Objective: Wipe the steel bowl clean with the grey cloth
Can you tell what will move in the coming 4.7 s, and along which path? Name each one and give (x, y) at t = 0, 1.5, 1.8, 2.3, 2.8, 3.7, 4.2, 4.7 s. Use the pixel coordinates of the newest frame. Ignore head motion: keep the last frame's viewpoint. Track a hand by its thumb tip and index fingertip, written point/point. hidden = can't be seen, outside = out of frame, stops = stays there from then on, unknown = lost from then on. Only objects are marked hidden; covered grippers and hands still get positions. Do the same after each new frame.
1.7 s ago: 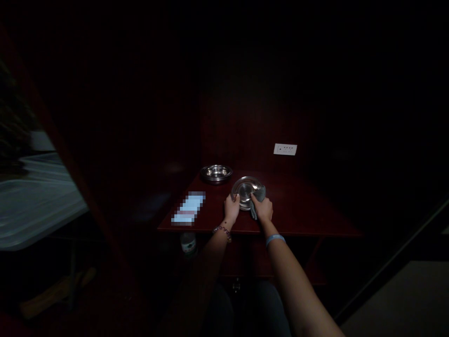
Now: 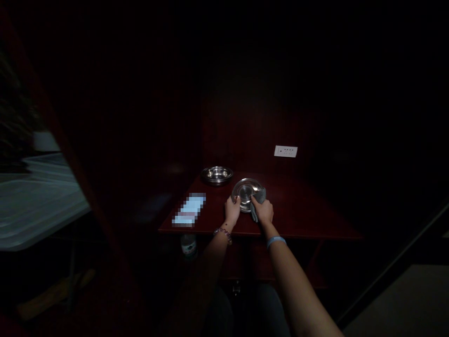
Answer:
left hand: (239, 199)/(241, 199) (239, 197)/(240, 193) (237, 194)/(239, 194) (237, 193)/(238, 192) (240, 194)/(241, 192) (244, 196)/(246, 201) (248, 198)/(250, 201) (249, 200)/(250, 202)

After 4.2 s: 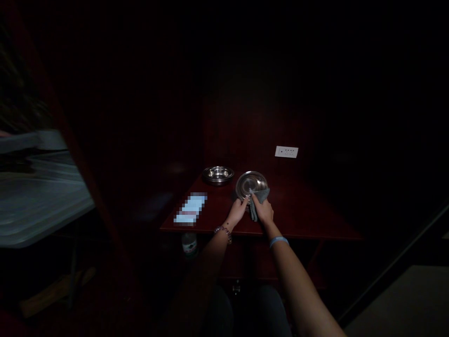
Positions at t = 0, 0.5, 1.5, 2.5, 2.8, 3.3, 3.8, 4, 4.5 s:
left hand: (249, 197)/(251, 200) (250, 199)/(251, 201) (239, 190)/(244, 190) (246, 195)/(245, 194) (249, 197)/(245, 192) (246, 196)/(247, 198) (246, 193)/(247, 191) (250, 198)/(247, 192) (243, 193)/(239, 187)

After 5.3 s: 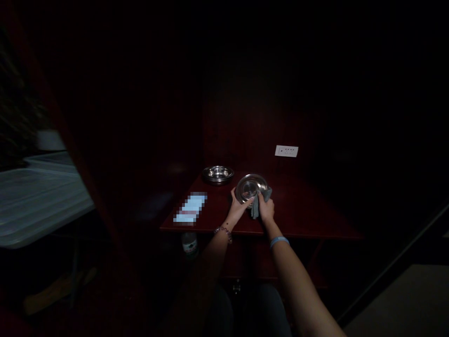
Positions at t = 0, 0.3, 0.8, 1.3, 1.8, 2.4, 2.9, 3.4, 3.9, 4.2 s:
left hand: (254, 199)/(241, 187) (250, 196)/(242, 188) (239, 189)/(241, 186) (252, 199)/(243, 188) (240, 190)/(240, 186) (248, 197)/(244, 191) (241, 191)/(241, 188) (249, 198)/(240, 192) (239, 191)/(238, 189) (243, 192)/(241, 187)

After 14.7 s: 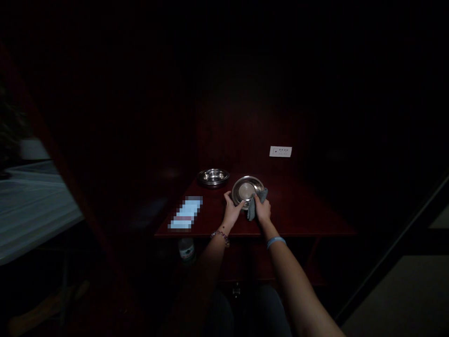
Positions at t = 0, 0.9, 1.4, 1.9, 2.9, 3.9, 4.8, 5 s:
left hand: (245, 201)/(234, 191) (237, 196)/(238, 192) (245, 199)/(239, 191) (247, 202)/(240, 191) (235, 191)/(239, 190) (248, 202)/(240, 194) (237, 196)/(238, 194) (241, 198)/(237, 192)

